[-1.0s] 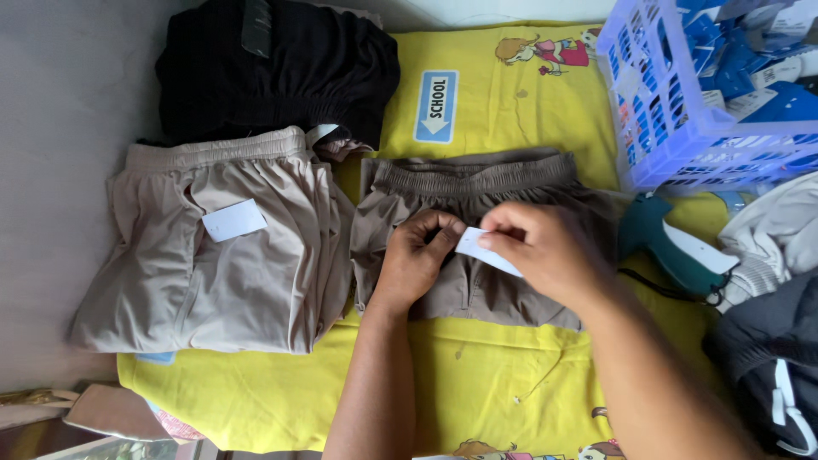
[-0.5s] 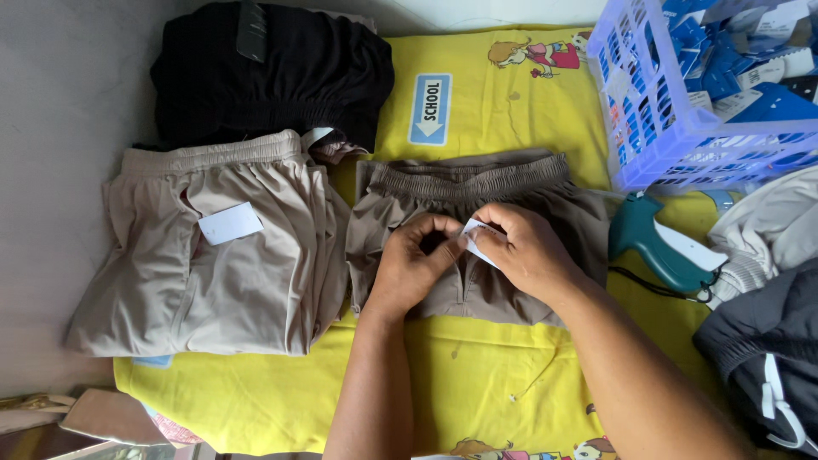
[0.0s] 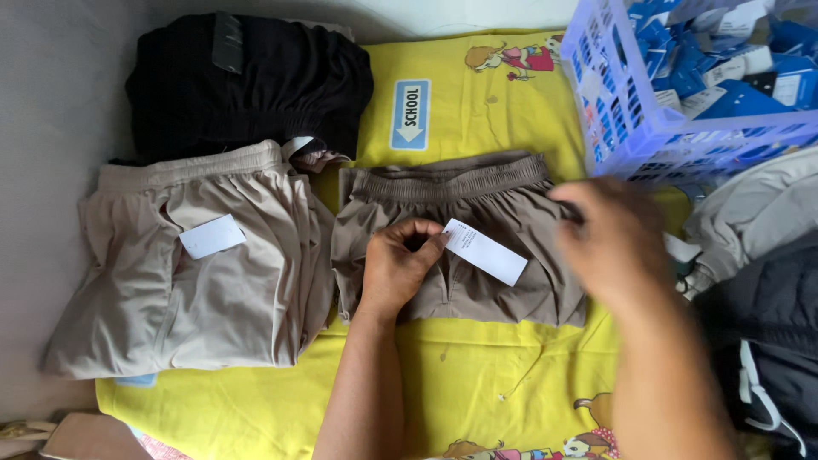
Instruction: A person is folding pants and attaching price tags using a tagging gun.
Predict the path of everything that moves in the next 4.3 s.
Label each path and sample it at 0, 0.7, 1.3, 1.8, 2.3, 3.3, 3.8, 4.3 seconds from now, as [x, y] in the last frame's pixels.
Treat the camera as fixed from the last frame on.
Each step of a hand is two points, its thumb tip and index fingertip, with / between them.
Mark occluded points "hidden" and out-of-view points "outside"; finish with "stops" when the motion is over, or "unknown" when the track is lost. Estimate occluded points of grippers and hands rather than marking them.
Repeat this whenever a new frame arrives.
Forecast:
white price tag: [486, 252] [480, 250] [471, 234] [468, 234] [471, 231] [482, 232] [473, 230] [471, 229]
teal tagging gun: [671, 252] [627, 242] [471, 282] [472, 278] [468, 275] [478, 272] [478, 270] [596, 230]
left hand: [446, 246]/[446, 241] [444, 241]/[443, 236] [444, 243]/[442, 232] [447, 243]/[443, 234] [447, 244]/[444, 235] [453, 251]/[452, 239] [438, 243]/[438, 226] [434, 232]/[437, 229]
right hand: [561, 232]/[558, 204] [633, 269]/[647, 204] [494, 288]/[479, 251] [491, 291]/[483, 252] [497, 296]/[484, 248] [487, 277]/[485, 251] [487, 283]/[482, 248] [593, 239]/[606, 210]

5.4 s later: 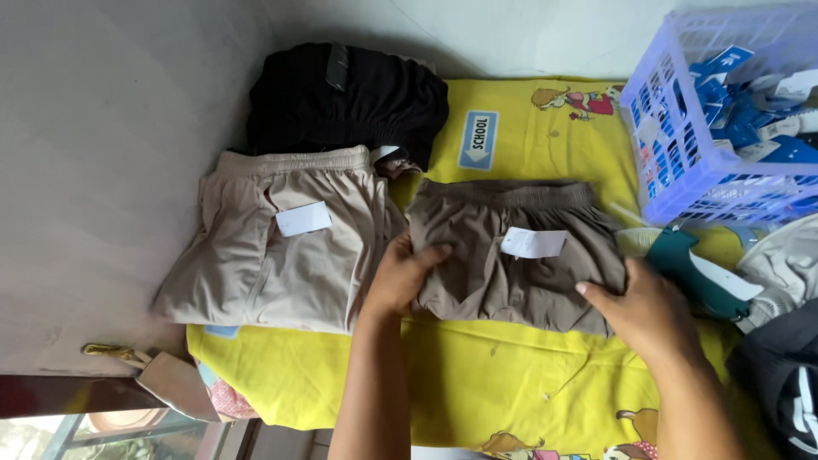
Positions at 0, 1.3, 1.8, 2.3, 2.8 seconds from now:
brown folded pants: [514, 256] [294, 238] [296, 236] [304, 232] [304, 232]
white price tag: [533, 243] [269, 246] [298, 252] stops
left hand: [448, 259]/[449, 244] [205, 233]/[187, 216] [290, 223]/[274, 194] [298, 246]/[270, 204] [481, 255]/[462, 245]
right hand: [585, 293]/[611, 287] [336, 259]/[356, 249] [306, 264]/[323, 218] [328, 278]/[339, 218] [708, 327]/[742, 296]

